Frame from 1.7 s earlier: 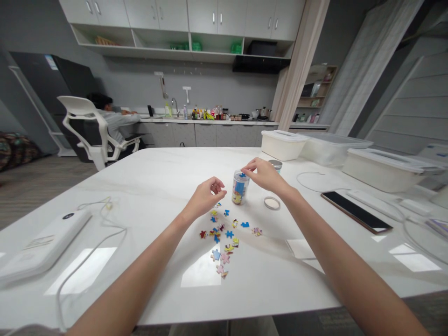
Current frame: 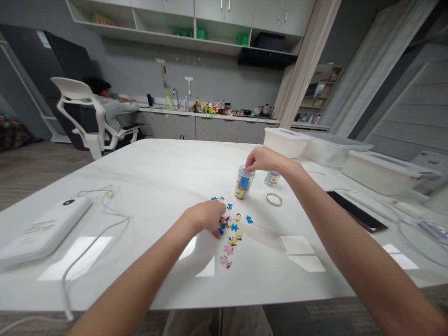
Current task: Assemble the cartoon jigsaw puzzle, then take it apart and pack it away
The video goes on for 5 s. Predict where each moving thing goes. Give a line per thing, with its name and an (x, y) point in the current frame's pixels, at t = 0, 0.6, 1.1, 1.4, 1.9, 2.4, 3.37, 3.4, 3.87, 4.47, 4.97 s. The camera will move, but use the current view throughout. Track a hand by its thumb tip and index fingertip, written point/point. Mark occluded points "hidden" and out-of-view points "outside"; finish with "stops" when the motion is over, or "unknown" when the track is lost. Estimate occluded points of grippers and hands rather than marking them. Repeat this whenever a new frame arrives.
dark red jigsaw piece: hidden hidden hidden hidden hidden hidden (226, 192) (226, 192) (250, 164) hidden hidden
right hand: (249, 171)/(248, 171) (233, 230)/(225, 220) (226, 227)/(223, 223) (227, 228)/(228, 221) (232, 227)/(225, 225) (246, 177)/(246, 172) (228, 191)/(225, 195) (228, 191)/(226, 195) (253, 161)/(251, 165) (241, 225)/(249, 223) (237, 235)/(234, 228)

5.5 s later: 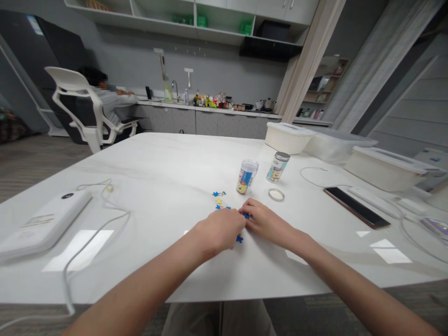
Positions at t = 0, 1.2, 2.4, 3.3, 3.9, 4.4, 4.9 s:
bunch of blue and yellow jigsaw pieces: (244, 217) (230, 219) (234, 218) (230, 215) stops
left hand: (228, 240)/(231, 243) (217, 234)/(217, 228) (222, 245)/(227, 233) (230, 217)/(229, 217) (251, 158)/(250, 156) (251, 165)/(251, 162) (241, 159)/(241, 157)
right hand: (243, 218)/(237, 219) (241, 222)/(237, 222) (246, 221)/(244, 222) (253, 157)/(248, 159) (250, 227)/(250, 225) (257, 226)/(255, 224) (255, 227)/(257, 221)

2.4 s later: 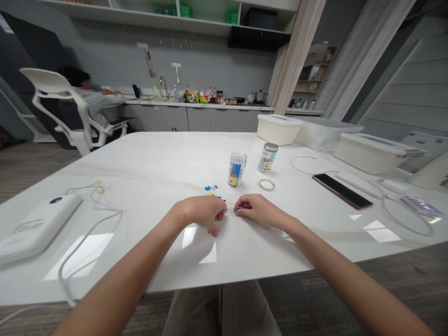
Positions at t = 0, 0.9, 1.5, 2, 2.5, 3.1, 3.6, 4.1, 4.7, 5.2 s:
left hand: (214, 236)/(218, 225) (220, 208)/(219, 209) (238, 151)/(238, 148) (239, 158)/(239, 155) (228, 152)/(229, 151) (213, 210)/(213, 192) (215, 205)/(213, 195) (211, 203)/(211, 196) (216, 212)/(218, 207) (217, 225)/(220, 217)
right hand: (237, 212)/(235, 213) (241, 150)/(236, 152) (241, 217)/(241, 215) (247, 216)/(245, 213) (246, 217)/(247, 211) (244, 153)/(238, 156) (222, 215)/(218, 204) (222, 199)/(217, 198) (226, 201)/(221, 197) (228, 208)/(225, 205)

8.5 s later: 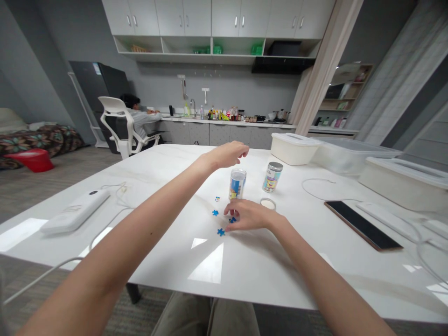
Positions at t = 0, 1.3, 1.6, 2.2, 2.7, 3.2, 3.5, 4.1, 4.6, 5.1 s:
clear jar with blue and yellow cartoon label: (237, 186) (237, 186) (237, 186) (237, 186) (237, 186) (237, 186) (237, 186) (233, 188) (232, 193) (230, 195)
round silver jar lid: (267, 203) (267, 203) (267, 203) (267, 203) (267, 203) (267, 203) (267, 203) (253, 175) (229, 176) (227, 179)
bunch of blue and yellow jigsaw pieces: (223, 221) (219, 233) (219, 232) (241, 177) hidden hidden hidden hidden hidden hidden
left hand: (236, 162)/(242, 162) (209, 213)/(212, 211) (215, 202)/(216, 201) (217, 203)/(218, 202) (218, 192)/(218, 188) (234, 169)/(239, 170) (241, 170)/(239, 163) (235, 199)/(230, 187) (234, 207)/(232, 193) (234, 207)/(234, 193)
right hand: (225, 233)/(225, 219) (221, 243)/(219, 234) (221, 242)/(218, 235) (236, 178)/(240, 176) (249, 164)/(247, 161) (261, 188)/(261, 195) (260, 196)/(266, 199) (251, 172)/(257, 173) (233, 185)/(229, 178) (233, 186)/(226, 181)

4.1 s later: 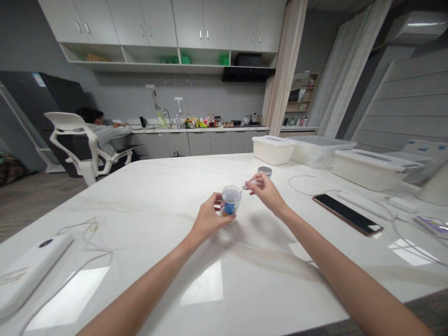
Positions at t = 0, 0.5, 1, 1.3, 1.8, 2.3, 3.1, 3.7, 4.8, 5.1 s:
clear jar with blue and yellow cartoon label: (230, 203) (230, 208) (229, 211) (229, 210) (220, 204) (222, 200) (170, 190) stops
round silver jar lid: (249, 186) (229, 194) (227, 198) (227, 198) (220, 191) (223, 188) (167, 176) stops
clear jar with teal and pink cartoon label: (264, 176) (264, 176) (264, 176) (264, 176) (264, 176) (264, 176) (264, 176) (230, 207) (234, 241) (231, 236)
round silver jar lid: (265, 170) (265, 170) (265, 170) (265, 170) (265, 170) (265, 170) (265, 170) (237, 197) (242, 211) (235, 204)
left hand: (234, 214)/(226, 202) (234, 223)/(229, 208) (234, 223)/(231, 207) (240, 222)/(230, 205) (231, 210)/(218, 204) (228, 207)/(217, 199) (182, 184)/(149, 173) (241, 221)/(228, 205) (245, 247)/(248, 244) (239, 239)/(244, 235)
right hand: (245, 182)/(250, 181) (232, 201)/(225, 194) (232, 202)/(222, 197) (229, 204)/(221, 197) (240, 200)/(238, 180) (229, 201)/(234, 181) (266, 178)/(275, 169) (224, 208)/(230, 187) (237, 217)/(224, 210) (235, 207)/(226, 197)

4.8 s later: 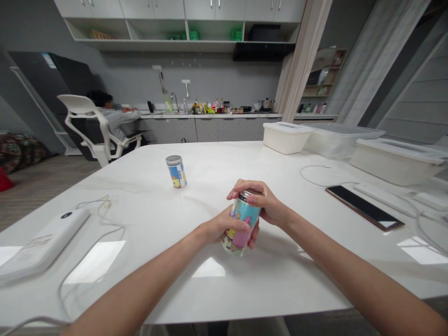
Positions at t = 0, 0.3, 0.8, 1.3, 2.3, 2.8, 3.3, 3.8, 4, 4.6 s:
clear jar with teal and pink cartoon label: (241, 224) (237, 219) (234, 225) (239, 198) (225, 189) (225, 189) (223, 189) (220, 188) (219, 186) (213, 178)
round silver jar lid: (250, 195) (244, 189) (252, 188) (256, 181) (261, 190) (264, 194) stops
bunch of multicoloured pastel jigsaw pieces: hidden hidden hidden hidden hidden hidden (236, 201) (239, 200) (237, 203) (224, 202)
left hand: (252, 231)/(254, 229) (246, 223)/(251, 220) (233, 225)/(251, 231) (252, 203)/(241, 194) (219, 197)/(224, 183) (217, 187)/(229, 182) (216, 186)/(228, 183) (218, 188)/(232, 188) (218, 187)/(232, 188) (210, 179)/(224, 181)
right hand: (245, 200)/(232, 193) (243, 191)/(234, 181) (267, 189)/(248, 176) (258, 171)/(250, 175) (245, 181)/(234, 185) (243, 187)/(228, 195) (242, 187)/(227, 194) (237, 190)/(235, 194) (236, 193)/(233, 199) (239, 194)/(231, 193)

